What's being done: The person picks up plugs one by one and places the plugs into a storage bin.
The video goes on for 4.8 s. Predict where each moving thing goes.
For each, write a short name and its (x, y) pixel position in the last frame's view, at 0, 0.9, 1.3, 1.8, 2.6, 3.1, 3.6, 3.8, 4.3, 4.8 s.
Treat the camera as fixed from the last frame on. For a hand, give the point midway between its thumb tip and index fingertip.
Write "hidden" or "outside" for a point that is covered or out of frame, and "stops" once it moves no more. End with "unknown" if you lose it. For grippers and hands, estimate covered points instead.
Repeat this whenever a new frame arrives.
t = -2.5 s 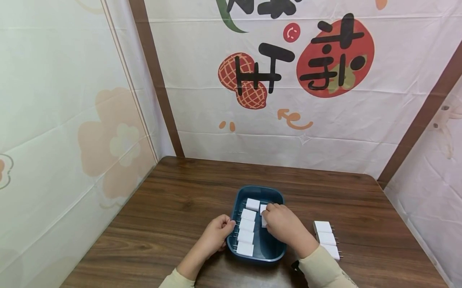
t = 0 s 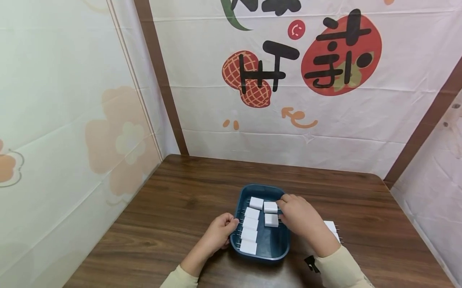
white plug: (330, 226) (330, 226) (330, 226) (330, 226) (323, 224) (322, 222) (318, 217) (314, 216) (298, 215) (280, 218)
right hand: (268, 209) (294, 211) (307, 219) (316, 225) (314, 224) (313, 223) (309, 218) (305, 215) (288, 216) (271, 219)

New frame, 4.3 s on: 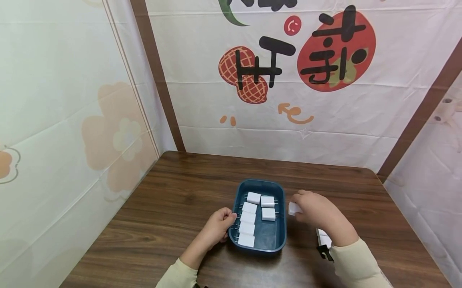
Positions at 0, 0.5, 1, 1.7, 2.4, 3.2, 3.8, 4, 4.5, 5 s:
white plug: (295, 209) (277, 211) (267, 217) (265, 223) (265, 222) (268, 221) stops
right hand: (285, 209) (268, 213) (258, 218) (256, 224) (256, 220) (264, 215) (288, 217) (295, 220) (311, 227) (310, 227)

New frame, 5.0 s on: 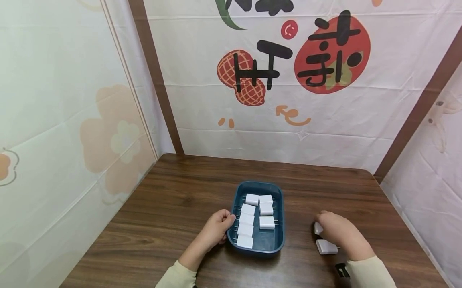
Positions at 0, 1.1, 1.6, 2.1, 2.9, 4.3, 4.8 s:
white plug: (319, 228) (277, 223) (264, 234) (263, 231) stops
white plug: (326, 247) (326, 247) (326, 247) (326, 247) (326, 247) (316, 237) (287, 227)
right hand: (309, 228) (265, 223) (254, 234) (254, 230) (284, 223) (306, 237) (276, 227)

